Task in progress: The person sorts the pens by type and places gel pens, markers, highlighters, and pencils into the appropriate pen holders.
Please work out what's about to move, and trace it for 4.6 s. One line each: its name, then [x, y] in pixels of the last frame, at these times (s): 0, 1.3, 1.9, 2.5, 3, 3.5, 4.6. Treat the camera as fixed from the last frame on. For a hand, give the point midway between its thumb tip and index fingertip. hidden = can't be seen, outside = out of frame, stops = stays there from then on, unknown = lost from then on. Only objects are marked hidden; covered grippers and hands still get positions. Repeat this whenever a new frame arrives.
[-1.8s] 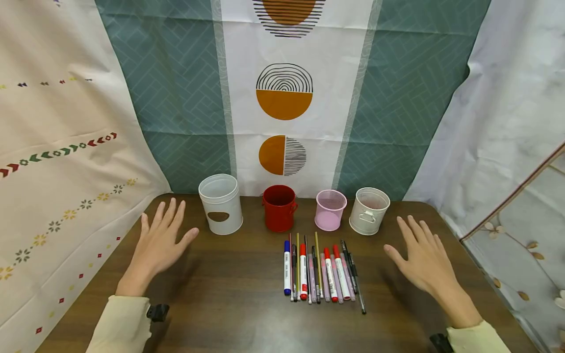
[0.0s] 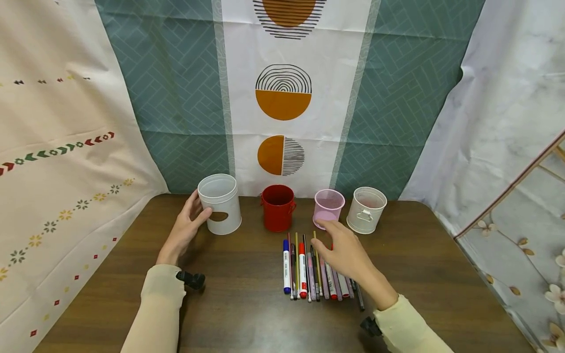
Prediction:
blue-capped white marker: [286, 267] [285, 266] [277, 263] [261, 204] [238, 162] [227, 171] [218, 190]
right hand: [312, 231] [282, 265] [276, 266] [256, 208] [234, 164] [224, 174] [267, 201]

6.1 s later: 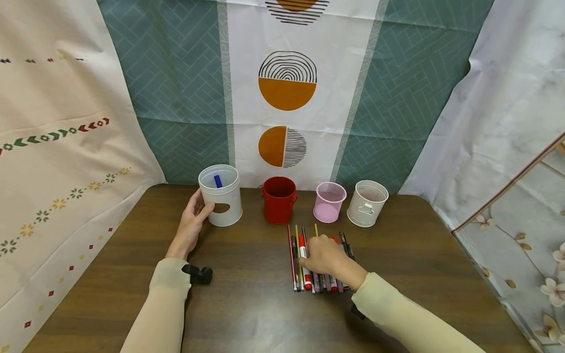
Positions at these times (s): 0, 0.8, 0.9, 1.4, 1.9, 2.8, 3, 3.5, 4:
red-capped white marker: [305, 262] [302, 262] [302, 261] [296, 237] [275, 188] [230, 153] [229, 159] [227, 163] [213, 184]
right hand: [303, 262] [298, 264] [298, 262] [294, 240] [271, 194] [227, 157] [226, 162] [224, 168] [226, 169]

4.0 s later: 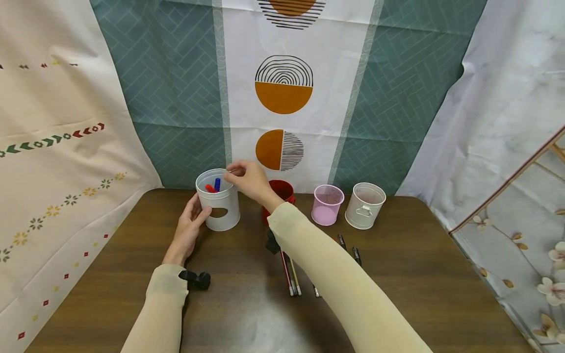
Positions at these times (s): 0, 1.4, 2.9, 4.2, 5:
red-capped white marker: [337, 273] [337, 273] [331, 266] [291, 205] [237, 159]
right hand: [223, 173] [320, 224] [327, 266] [287, 209] [233, 161]

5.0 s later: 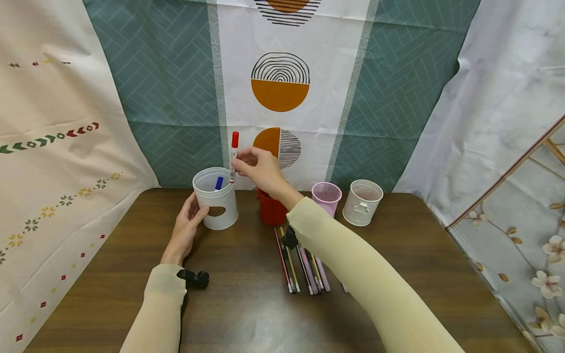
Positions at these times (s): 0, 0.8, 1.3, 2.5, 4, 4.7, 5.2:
red-capped white marker: [234, 157] [222, 165] [228, 183] stops
red-capped white marker: [346, 265] [346, 265] [346, 265] [346, 265] [341, 261] [327, 238] [302, 212]
right hand: [230, 160] [219, 169] [231, 167] [328, 229] [336, 259] [324, 238] [298, 211]

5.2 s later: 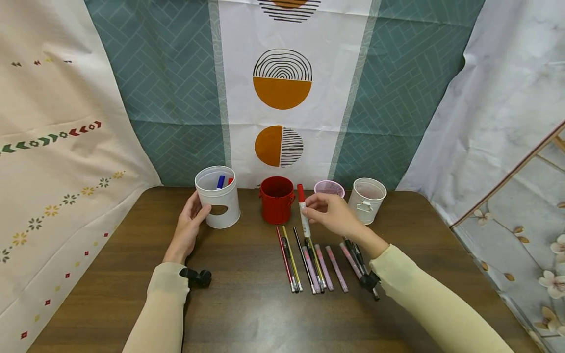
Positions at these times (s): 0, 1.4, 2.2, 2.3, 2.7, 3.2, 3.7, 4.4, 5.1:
red-capped white marker: [304, 211] [221, 154] [222, 164] [222, 164] [227, 181] stops
right hand: [301, 210] [218, 155] [219, 164] [219, 165] [221, 165] [236, 160] [267, 167] [317, 202] [325, 208]

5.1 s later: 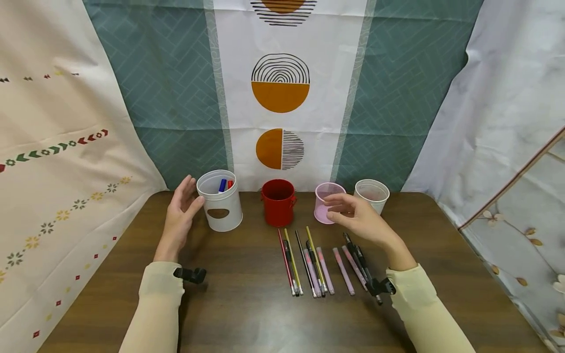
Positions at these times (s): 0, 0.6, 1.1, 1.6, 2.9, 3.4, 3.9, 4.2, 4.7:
left hand: [193, 187] [210, 175] [252, 185] [261, 186] [263, 195] stops
right hand: [324, 209] [330, 211] [332, 210] [329, 212] [328, 214] [322, 219] [303, 235] [289, 248] [283, 260]

